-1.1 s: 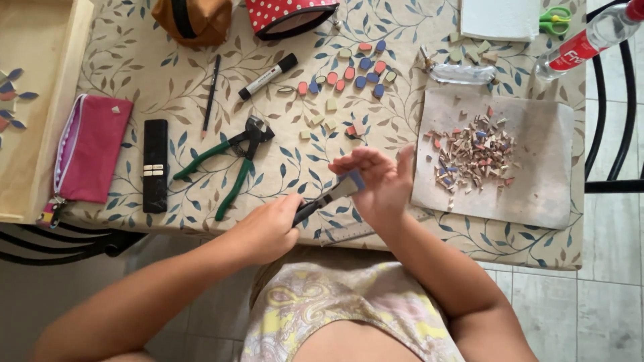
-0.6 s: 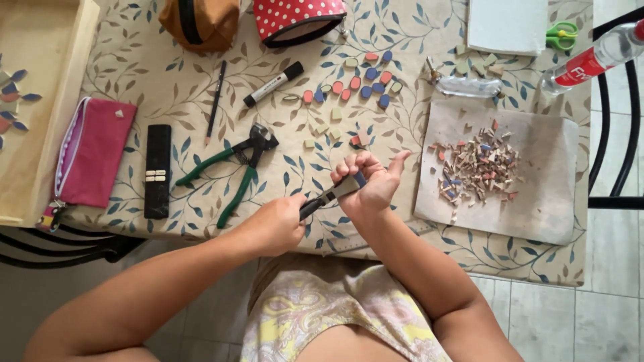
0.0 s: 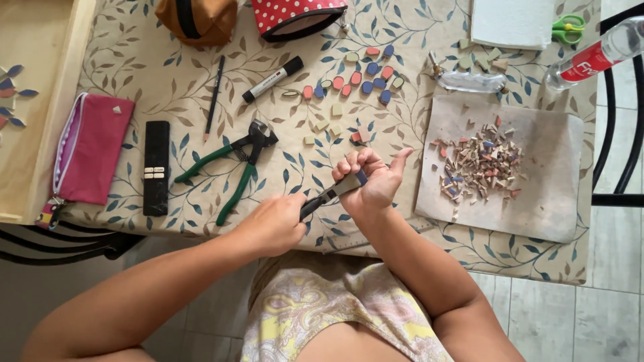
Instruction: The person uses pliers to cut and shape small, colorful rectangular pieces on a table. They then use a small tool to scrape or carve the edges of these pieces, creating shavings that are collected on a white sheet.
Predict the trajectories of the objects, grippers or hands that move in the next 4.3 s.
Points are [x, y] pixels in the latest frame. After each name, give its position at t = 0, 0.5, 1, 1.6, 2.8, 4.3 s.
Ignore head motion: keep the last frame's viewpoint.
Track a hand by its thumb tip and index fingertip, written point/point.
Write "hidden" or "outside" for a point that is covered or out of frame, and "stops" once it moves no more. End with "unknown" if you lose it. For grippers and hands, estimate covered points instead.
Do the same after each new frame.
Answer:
black-handled pliers: [324, 197] [325, 197] [322, 198] [287, 235] [322, 197] [322, 195]
blue square tile: [360, 178] [365, 178] [377, 176] [377, 176] [368, 183] [362, 179]
narrow blue tile strip: hidden hidden [407, 156] hidden [369, 144] [369, 144]
left hand: [299, 222]/[298, 215] [294, 221]/[302, 206] [286, 233]/[303, 210] [275, 286]/[308, 262] [282, 217]/[299, 196] [293, 213]/[298, 199]
right hand: [409, 149]/[362, 161] [415, 148]/[370, 160] [462, 124]/[417, 135] [376, 83]/[363, 108] [368, 192]/[364, 174] [365, 201]/[354, 165]

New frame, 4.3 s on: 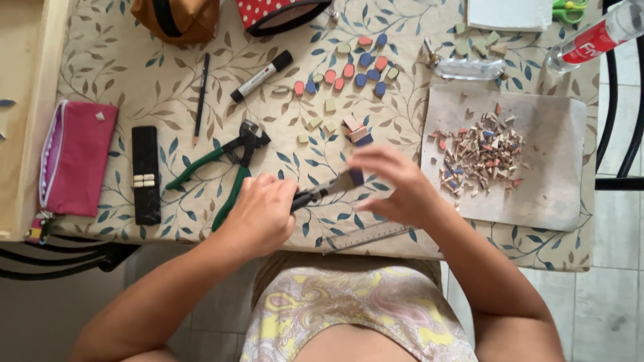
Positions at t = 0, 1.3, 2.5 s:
blue square tile: [356, 177] [366, 166] [387, 157]
left hand: [287, 213]/[292, 199] [308, 212]/[312, 198] [284, 220]/[294, 204]
right hand: [360, 200]/[347, 162] [413, 133]/[370, 158] [446, 124]/[401, 142]

